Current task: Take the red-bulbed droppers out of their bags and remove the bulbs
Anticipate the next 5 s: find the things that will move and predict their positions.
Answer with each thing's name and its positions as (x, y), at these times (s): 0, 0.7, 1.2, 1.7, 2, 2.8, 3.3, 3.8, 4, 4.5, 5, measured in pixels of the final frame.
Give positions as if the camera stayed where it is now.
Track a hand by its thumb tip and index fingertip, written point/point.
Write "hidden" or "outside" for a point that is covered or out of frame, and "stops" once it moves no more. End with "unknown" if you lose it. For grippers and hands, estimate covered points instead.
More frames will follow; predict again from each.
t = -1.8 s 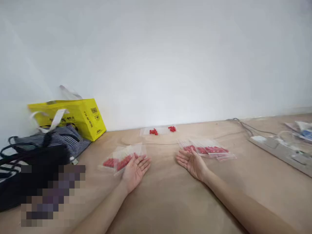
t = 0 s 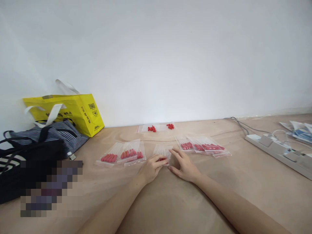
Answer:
clear zip bag: (161, 153) (158, 152) (163, 151) (161, 150) (160, 151) (164, 157) (164, 159) (162, 169) (158, 168) stops
bunch of red-bulbed droppers: (161, 158) (156, 155) (162, 154) (160, 153) (159, 154) (167, 159) (170, 159) (166, 169) (163, 167) (166, 168) (173, 166)
left hand: (164, 164)/(170, 163) (155, 160)/(150, 164) (163, 158)/(163, 161) (163, 158)/(163, 162) (160, 160)/(160, 164) (165, 171)/(165, 155) (165, 177)/(171, 167) (159, 178)/(163, 167) (157, 178)/(161, 163) (156, 177)/(159, 163) (153, 177)/(157, 163)
right hand: (171, 167)/(169, 150) (158, 166)/(158, 164) (169, 159)/(168, 162) (164, 160)/(162, 162) (164, 158)/(164, 162) (175, 159)/(172, 161) (179, 162)/(177, 159) (171, 177)/(165, 163) (166, 176)/(164, 169) (167, 174)/(163, 169) (173, 175)/(168, 165)

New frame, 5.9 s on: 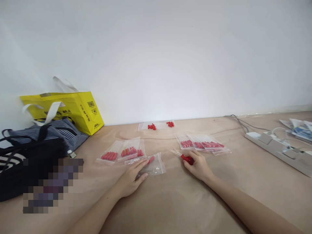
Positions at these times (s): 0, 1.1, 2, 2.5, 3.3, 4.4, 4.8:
clear zip bag: (152, 165) (156, 168) (157, 166) (157, 166) (158, 167) (139, 150) (123, 147)
bunch of red-bulbed droppers: (187, 159) (178, 151) stops
red-bulbed dropper: (151, 160) (159, 162) (187, 149) hidden hidden hidden hidden
left hand: (146, 174)/(150, 160) (148, 173)/(154, 162) (148, 172)/(153, 165) (148, 173)/(153, 165) (148, 175)/(155, 168) (131, 155)/(137, 154) (121, 156)/(124, 149)
right hand: (186, 161)/(183, 159) (162, 166)/(161, 162) (188, 151)/(189, 152) (174, 152)/(176, 152) (166, 166)/(170, 166) (170, 166)/(169, 164) (173, 168)/(172, 168)

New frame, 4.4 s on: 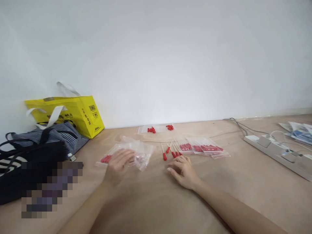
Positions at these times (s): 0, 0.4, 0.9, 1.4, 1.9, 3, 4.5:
clear zip bag: (138, 153) (123, 150) stops
clear zip bag: (130, 152) (130, 152) (131, 152) (145, 167) (146, 174) stops
bunch of red-bulbed droppers: (128, 155) (128, 155) (136, 160) (145, 166) (156, 173) hidden hidden
left hand: (130, 159)/(136, 157) (121, 159)/(124, 152) (132, 157)/(133, 159) (157, 171)/(156, 177) (163, 187)/(158, 185) (160, 172)/(161, 177) (159, 173)/(163, 172)
right hand: (169, 170)/(168, 167) (172, 172)/(171, 172) (172, 172)/(171, 172) (172, 172)/(170, 172) (168, 177)/(166, 174) (164, 166)/(164, 171) (166, 169)/(165, 173)

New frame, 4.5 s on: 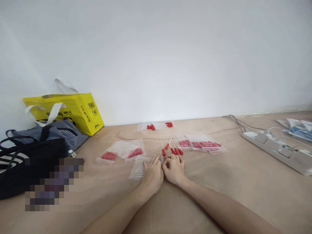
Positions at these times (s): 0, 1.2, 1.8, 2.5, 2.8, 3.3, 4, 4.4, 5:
bunch of red-bulbed droppers: hidden (153, 170) (154, 170) (163, 165) (191, 150) (174, 148) (165, 150) stops
small bunch of red-bulbed droppers: hidden hidden hidden (152, 164) (152, 164) (152, 164) (152, 164) (152, 166) (163, 164)
left hand: (158, 168)/(162, 167) (151, 175)/(154, 161) (150, 175)/(153, 162) stops
right hand: (165, 165)/(164, 169) (160, 168)/(154, 161) (154, 182)/(156, 170) (163, 169)/(160, 166) (191, 153)/(189, 149) (174, 149)/(172, 146) (160, 166)/(157, 164) (155, 170)/(157, 164) (162, 169)/(162, 165)

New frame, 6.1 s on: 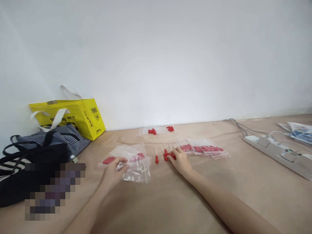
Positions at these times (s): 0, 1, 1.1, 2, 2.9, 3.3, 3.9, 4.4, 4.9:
clear zip bag: (135, 169) (117, 165) stops
clear zip bag: (138, 153) (139, 154) (141, 158) (147, 169) stops
bunch of red-bulbed droppers: (138, 157) (142, 156) (147, 161) (154, 175) (155, 173) stops
left hand: (128, 165)/(126, 162) (139, 162)/(141, 164) (145, 166)/(145, 169) (161, 179)/(156, 178) (157, 176)/(156, 180) (156, 176)/(156, 180) (158, 173)/(157, 180) (157, 173)/(156, 180) (156, 171)/(156, 177)
right hand: (170, 155)/(170, 156) (174, 165)/(172, 163) (175, 166)/(173, 166) (165, 173)/(164, 174) (165, 175)/(161, 176) (164, 176)/(162, 176) (165, 175)/(163, 173) (164, 177)/(161, 176) (163, 172)/(161, 174)

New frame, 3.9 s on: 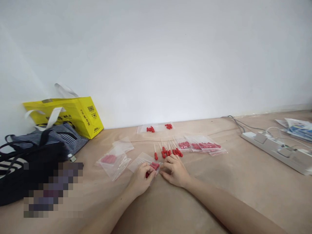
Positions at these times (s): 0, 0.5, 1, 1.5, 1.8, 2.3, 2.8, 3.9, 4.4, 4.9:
clear zip bag: (144, 166) (144, 166) (145, 165) (147, 165) (146, 164) (147, 168) (150, 170) (148, 173) (150, 172) (152, 172)
bunch of red-bulbed droppers: (152, 169) (153, 168) (153, 168) (155, 166) (155, 166) (150, 171) (154, 174) (158, 173) (163, 173) (169, 171)
left hand: (155, 171)/(154, 177) (155, 170)/(154, 177) (153, 168)/(153, 174) (154, 173)/(159, 175) (153, 173)/(157, 175) (146, 168)/(152, 165) (148, 178)/(151, 164) (149, 178)/(152, 165) (149, 177)/(153, 165) (146, 178)/(150, 165)
right hand: (162, 172)/(161, 170) (161, 175)/(159, 174) (160, 169)/(159, 172) (159, 171)/(158, 173) (158, 173)/(157, 176) (158, 176)/(161, 181) (162, 173)/(160, 173) (160, 180)/(159, 176) (161, 180)/(160, 175) (166, 176)/(163, 173)

